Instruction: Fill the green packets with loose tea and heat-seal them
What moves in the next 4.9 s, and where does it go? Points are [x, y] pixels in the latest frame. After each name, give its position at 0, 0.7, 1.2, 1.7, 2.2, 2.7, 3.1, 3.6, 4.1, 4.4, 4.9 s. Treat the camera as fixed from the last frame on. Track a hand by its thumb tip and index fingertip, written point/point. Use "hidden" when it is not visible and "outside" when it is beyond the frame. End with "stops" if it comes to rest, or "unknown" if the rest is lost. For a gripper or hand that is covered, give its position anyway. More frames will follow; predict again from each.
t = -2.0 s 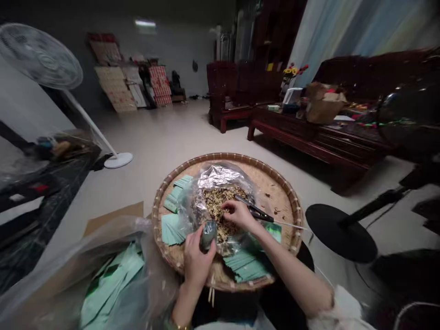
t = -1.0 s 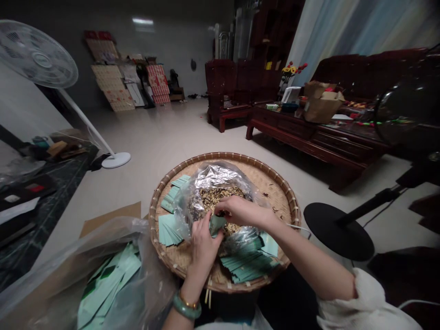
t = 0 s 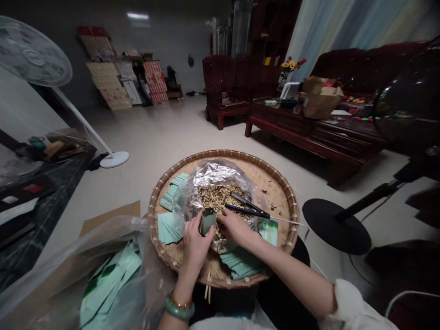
green tea packet: [208, 222] [215, 220] [214, 221] [212, 223] [220, 224] [219, 223] [221, 221] [219, 217] [219, 217] [220, 222] [216, 229]
left hand: [209, 224]/[203, 211] [215, 224]/[212, 209] [215, 224]/[211, 208] [215, 225]/[210, 209] [213, 234]/[216, 232] [215, 235]/[215, 230] [220, 236]/[218, 233] [223, 236]/[219, 242] [226, 236]/[223, 241] [219, 230]/[219, 224] [216, 225]/[215, 222]
right hand: [224, 230]/[219, 224] [228, 207]/[222, 205] [224, 210]/[212, 210] [219, 220]/[218, 216] [232, 218]/[233, 223] [218, 210]/[223, 210] [220, 201]/[222, 209] [228, 195]/[229, 194] [222, 213]/[220, 210] [220, 221]/[220, 223] [221, 225]/[227, 222]

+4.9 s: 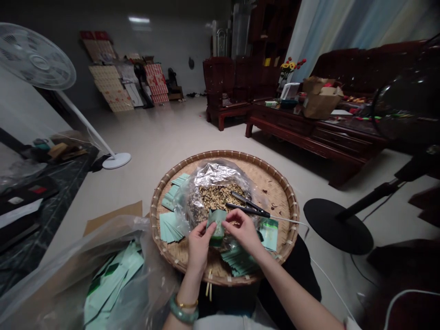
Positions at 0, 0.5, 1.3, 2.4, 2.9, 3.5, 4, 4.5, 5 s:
green tea packet: [217, 227] [217, 230] [221, 237] [224, 243] [224, 236] [222, 241] [221, 243] [222, 239] [222, 236]
black handheld heat sealer: [251, 207] [251, 207] [251, 207] [251, 207] [251, 207] [251, 207] [251, 207] [251, 207] [244, 201]
left hand: [216, 223]/[215, 220] [211, 222]/[208, 218] [217, 223]/[213, 220] [221, 224]/[218, 221] [232, 240]/[230, 233] [220, 226]/[219, 224] [218, 226]/[216, 226] [231, 239]/[229, 234] [231, 237]/[229, 232]
right hand: [221, 223]/[227, 220] [222, 223]/[226, 223] [224, 225]/[227, 220] [222, 223]/[225, 230] [223, 223]/[223, 225] [224, 225]/[227, 227] [223, 224]/[225, 227] [235, 209]/[233, 209] [242, 207]/[241, 195]

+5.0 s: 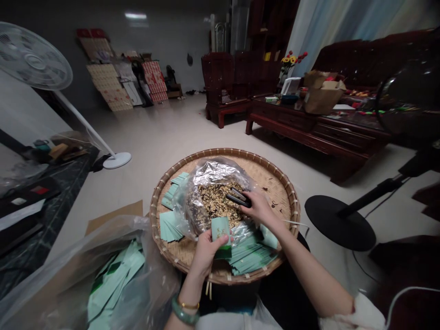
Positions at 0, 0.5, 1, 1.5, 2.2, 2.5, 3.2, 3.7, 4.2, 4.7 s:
green tea packet: [221, 236] [225, 237] [224, 234] [224, 232] [224, 229] [222, 229] [218, 226] hidden hidden hidden
black handheld heat sealer: [243, 200] [237, 220] [237, 217] [237, 216] [238, 214] [242, 204] [248, 210] stops
left hand: [231, 236]/[229, 231] [235, 237]/[231, 231] [233, 238]/[231, 234] [233, 238]/[231, 236] [232, 236]/[230, 237] [230, 236]/[228, 236] [223, 234]/[221, 231] [194, 224]/[190, 216] [212, 226]/[210, 221] [216, 230]/[216, 226]
right hand: [242, 206]/[241, 194] [238, 230]/[230, 218] [236, 222]/[231, 215] [238, 224]/[232, 212] [239, 219]/[233, 211] [241, 207]/[241, 196] [235, 200]/[226, 213] [223, 255]/[223, 254] [220, 254]/[223, 247] [230, 242]/[233, 246]

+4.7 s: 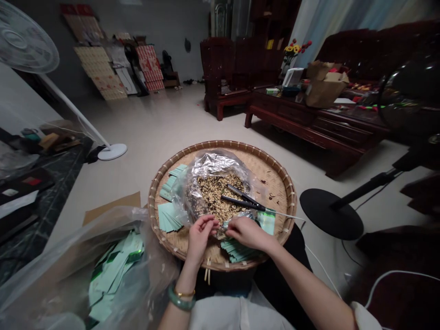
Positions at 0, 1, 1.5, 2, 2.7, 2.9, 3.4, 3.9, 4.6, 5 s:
green tea packet: hidden hidden [232, 223] [227, 225] [219, 223] [222, 224] [223, 227] [221, 229] [206, 225] [203, 224]
left hand: [215, 221]/[214, 217] [225, 230]/[227, 226] [231, 230]/[231, 224] [226, 229]/[225, 237] [215, 224]/[213, 224] [217, 225]/[216, 221] [210, 224]/[216, 217] [214, 233]/[207, 214] [207, 229]/[201, 216] [206, 229]/[199, 216]

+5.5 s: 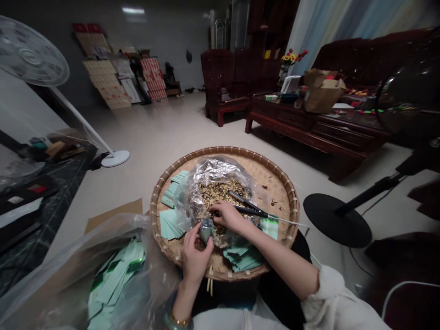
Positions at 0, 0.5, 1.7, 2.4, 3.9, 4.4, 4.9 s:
green tea packet: [206, 231] [206, 226] [218, 210] stops
left hand: [207, 237]/[201, 224] [208, 232]/[202, 219] [218, 214]/[215, 200] [217, 214]/[212, 200] stops
right hand: [215, 219]/[209, 213] [220, 209]/[218, 201] [229, 201]/[220, 201] [230, 198]/[218, 196] [223, 196]/[218, 192] [219, 192]/[209, 189] [225, 196]/[215, 196]

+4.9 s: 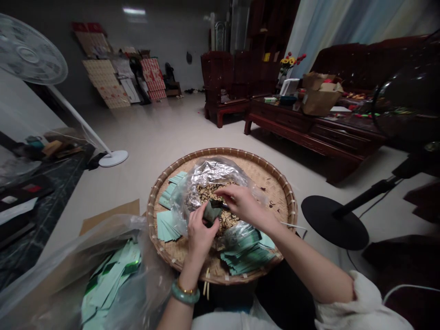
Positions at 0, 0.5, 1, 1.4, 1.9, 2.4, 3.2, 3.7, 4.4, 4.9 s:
green tea packet: [212, 213] [211, 214] [210, 217] [210, 216] [211, 219] [213, 217] [218, 211] [220, 219] [219, 226] [218, 235]
left hand: [214, 217]/[208, 202] [214, 217]/[208, 202] [215, 217]/[209, 204] [214, 217]/[207, 202] [217, 218]/[210, 205] [214, 220]/[213, 206] [222, 227]/[218, 216] [222, 237]/[219, 229] [229, 241]/[223, 244] [217, 225]/[216, 221]
right hand: [222, 199]/[212, 198] [221, 205]/[215, 203] [219, 213]/[209, 209] [215, 217]/[213, 212] [223, 215]/[217, 217] [226, 213]/[224, 216] [221, 204]/[222, 211] [222, 205]/[221, 206] [222, 206]/[224, 213] [219, 214]/[223, 222]

